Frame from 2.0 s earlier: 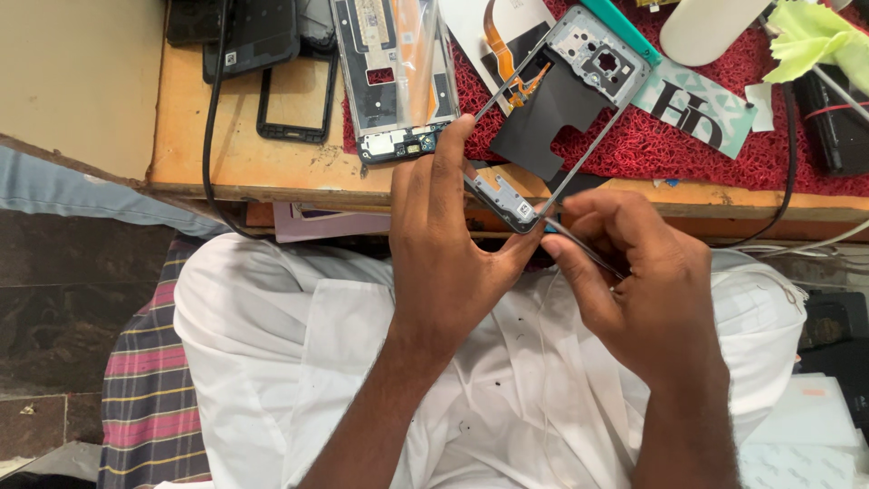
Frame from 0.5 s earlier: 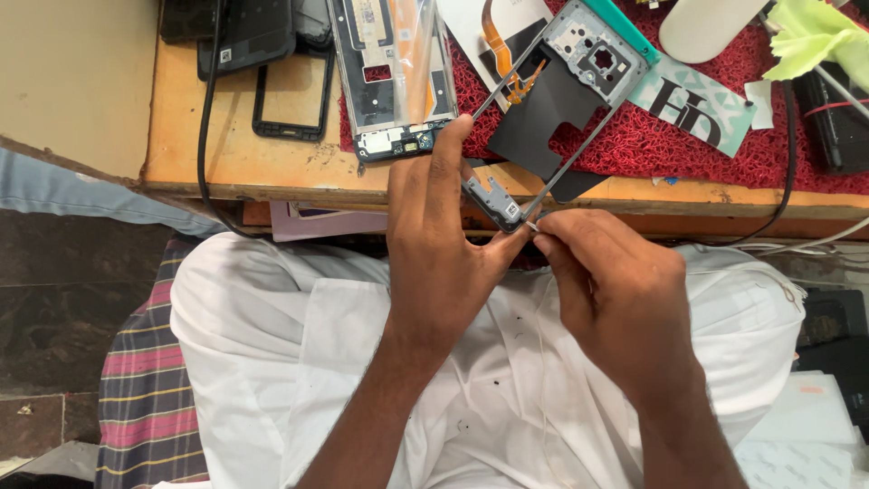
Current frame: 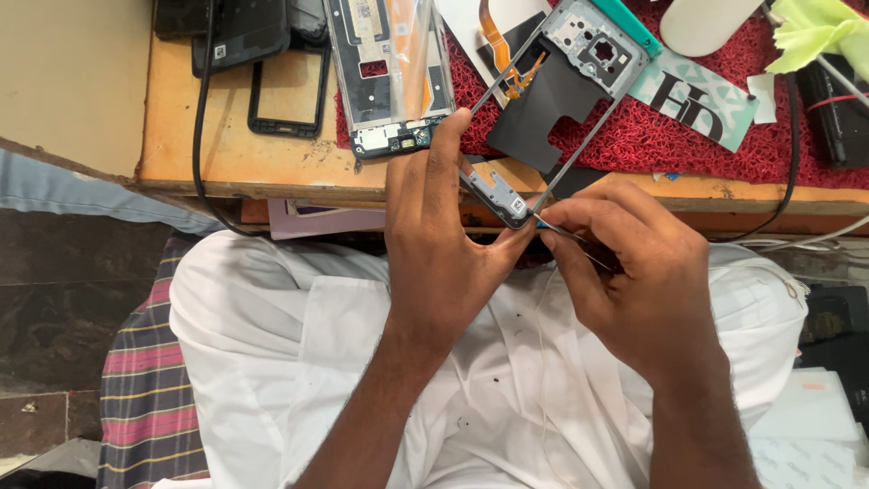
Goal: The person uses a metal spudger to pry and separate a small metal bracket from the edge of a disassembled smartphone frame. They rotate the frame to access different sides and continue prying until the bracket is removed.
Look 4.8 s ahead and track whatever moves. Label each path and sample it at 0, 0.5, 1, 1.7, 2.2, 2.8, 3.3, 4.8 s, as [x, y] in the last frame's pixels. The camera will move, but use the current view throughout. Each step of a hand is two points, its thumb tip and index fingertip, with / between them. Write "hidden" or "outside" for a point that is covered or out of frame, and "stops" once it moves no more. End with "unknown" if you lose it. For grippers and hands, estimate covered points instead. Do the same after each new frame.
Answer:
thin metal prying tool: [577, 242] [583, 247] [582, 235] [567, 242] [554, 230] [573, 239] [565, 221] [587, 245]
left hand: [543, 213]/[458, 109] [542, 209]/[458, 109] [541, 209]/[460, 109] [541, 213]/[459, 111] [548, 213]/[459, 111] [552, 210]/[459, 107] [540, 217]/[458, 108] [537, 232]/[473, 113]
right hand: [550, 237]/[554, 215] [549, 232]/[558, 215] [554, 225]/[557, 208] [541, 234]/[555, 213] [551, 228]/[553, 211] [549, 226]/[554, 213] [565, 221]/[575, 201] [554, 240]/[572, 219]

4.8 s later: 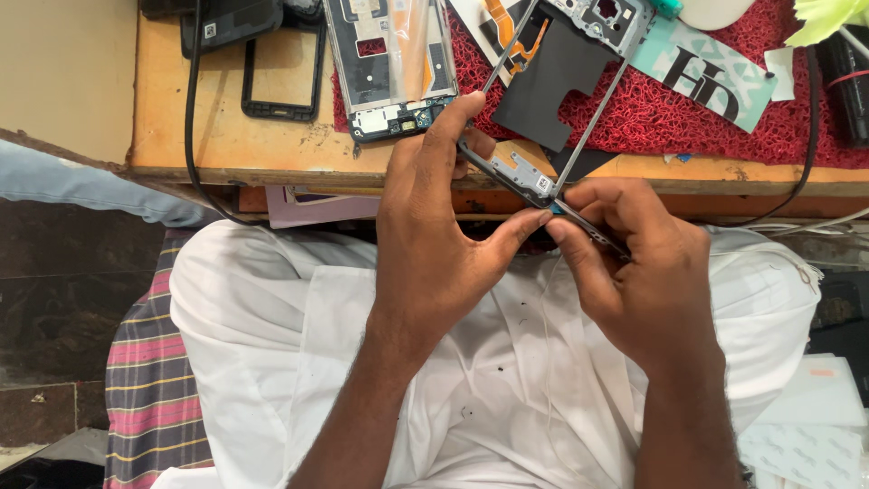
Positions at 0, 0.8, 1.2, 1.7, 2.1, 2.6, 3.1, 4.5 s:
gray smartphone frame: [558, 83] [553, 78] [551, 78] [548, 75] [546, 75] stops
thin metal prying tool: [593, 231] [603, 236] [605, 242] [585, 228] [601, 236] [595, 239] [591, 212] [596, 224]
left hand: [541, 218]/[475, 95] [551, 218]/[475, 105] [544, 213]/[476, 112] [547, 210]/[478, 117] stops
right hand: [559, 226]/[578, 204] [573, 209]/[571, 204] [570, 217]/[575, 204] [570, 225]/[577, 205] [577, 220]/[594, 209] [564, 224]/[576, 206] [577, 201]/[592, 190] [569, 210]/[583, 200]

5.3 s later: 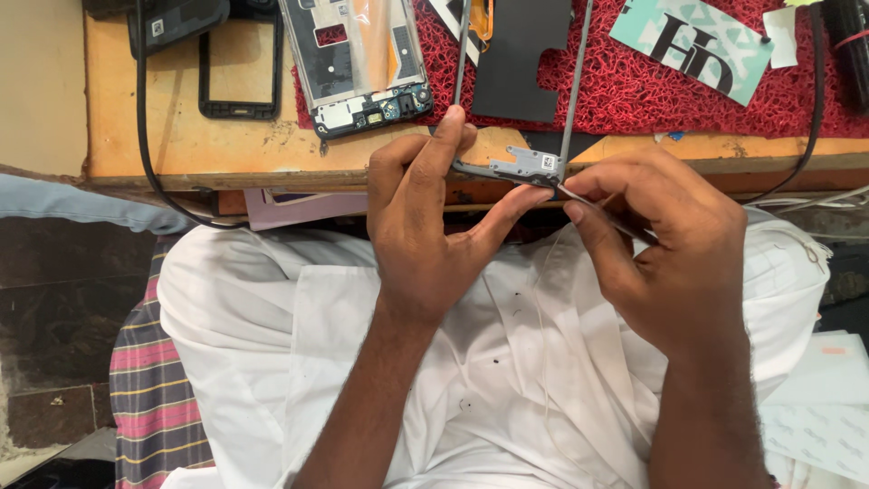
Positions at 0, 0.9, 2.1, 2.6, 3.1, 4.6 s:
thin metal prying tool: [608, 217] [585, 185] [587, 187] [570, 181] [576, 172] [611, 186]
right hand: [569, 200]/[578, 179] [583, 190]/[583, 171] [569, 183]/[580, 166] [566, 186]/[566, 174] [582, 169]/[586, 159] [574, 177]/[591, 166]

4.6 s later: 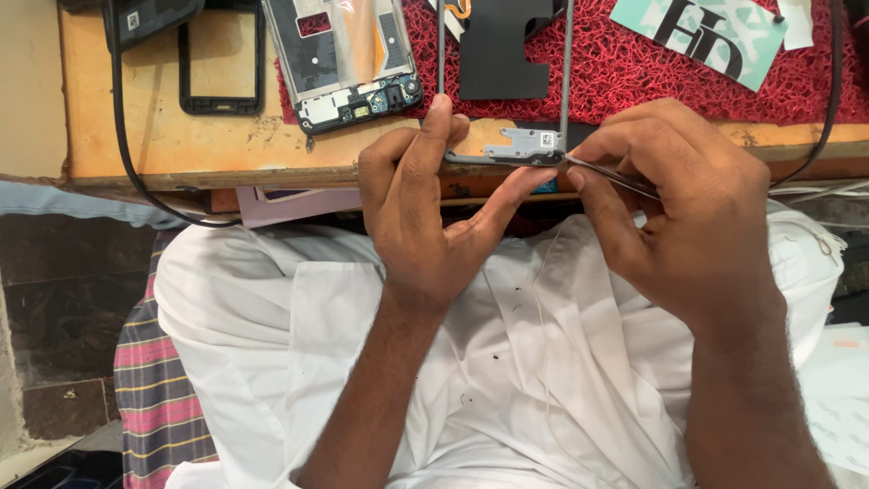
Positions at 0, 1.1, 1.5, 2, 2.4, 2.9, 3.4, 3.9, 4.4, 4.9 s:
thin metal prying tool: [614, 178] [585, 165] [613, 177] [574, 166] [614, 187] [617, 183] [608, 178] [570, 159] [621, 179] [600, 182]
right hand: [575, 169]/[593, 157] [585, 163]/[591, 158] [578, 166]/[588, 152] [573, 170]/[579, 158] [570, 160]/[590, 152] [576, 172]/[598, 161] [569, 163]/[590, 155] [570, 171]/[580, 161] [582, 163]/[596, 156] [564, 179]/[576, 166]

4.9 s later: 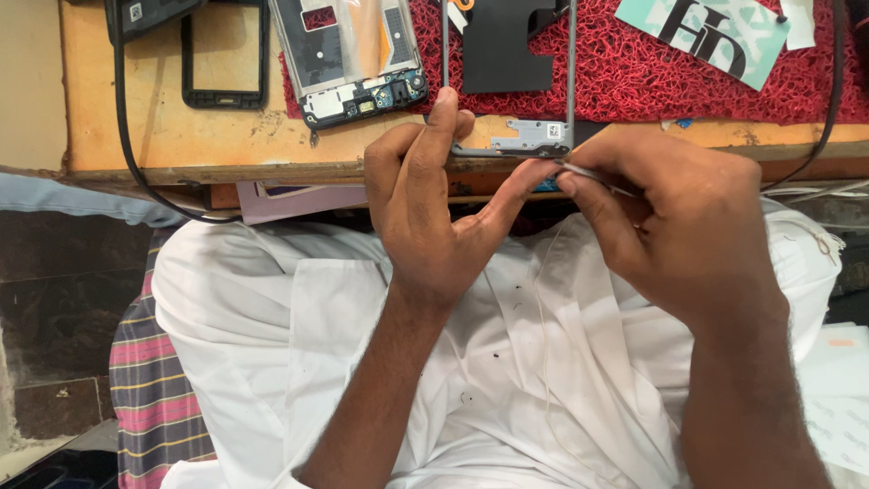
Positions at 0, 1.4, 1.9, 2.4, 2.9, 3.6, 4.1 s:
gray smartphone frame: [508, 26] outside outside outside outside [531, 16] outside
thin metal prying tool: [602, 181] [545, 291] [525, 366] [352, 343] [489, 262] [649, 75] outside
left hand: [544, 164]/[445, 94] [534, 314]/[549, 289] [496, 399]/[515, 390] [350, 359]/[389, 353] [476, 305]/[503, 278] [476, 232]/[485, 216] [471, 204]/[505, 212]
right hand: [566, 177]/[577, 164] [563, 256]/[551, 252] [580, 386]/[593, 371] [740, 296]/[723, 263] [581, 307]/[573, 260] [590, 84]/[610, 103] outside

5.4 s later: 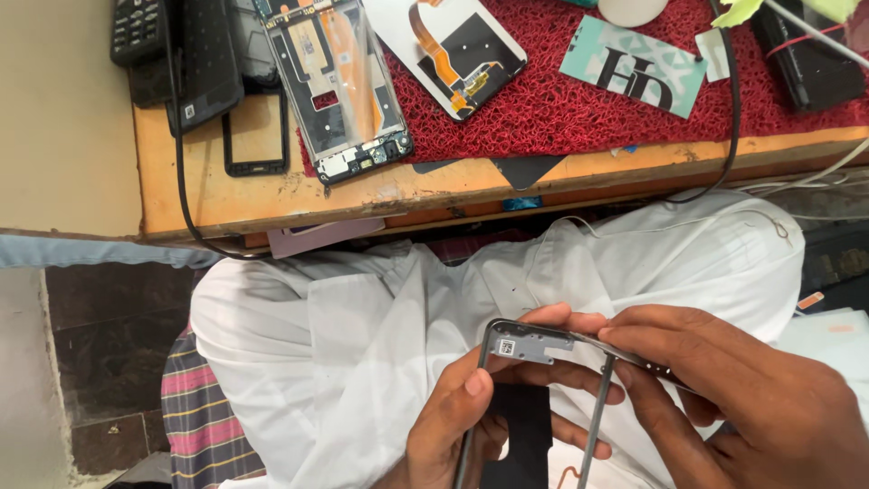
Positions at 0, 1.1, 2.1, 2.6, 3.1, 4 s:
gray smartphone frame: [532, 435] [543, 429] [553, 443] [558, 442] [562, 446] [565, 446]
thin metal prying tool: [635, 360] [610, 378] [617, 386] [628, 392] [624, 400] [630, 405]
left hand: [471, 363]/[563, 308] [478, 387]/[569, 328] [493, 393]/[571, 342] [492, 387]/[576, 353] [498, 396]/[579, 357] [506, 398]/[579, 363]
right hand: [631, 381]/[620, 336] [634, 397]/[615, 349] [642, 404]/[621, 354] [645, 414]/[619, 364] [646, 423]/[615, 367] [645, 428]/[610, 369]

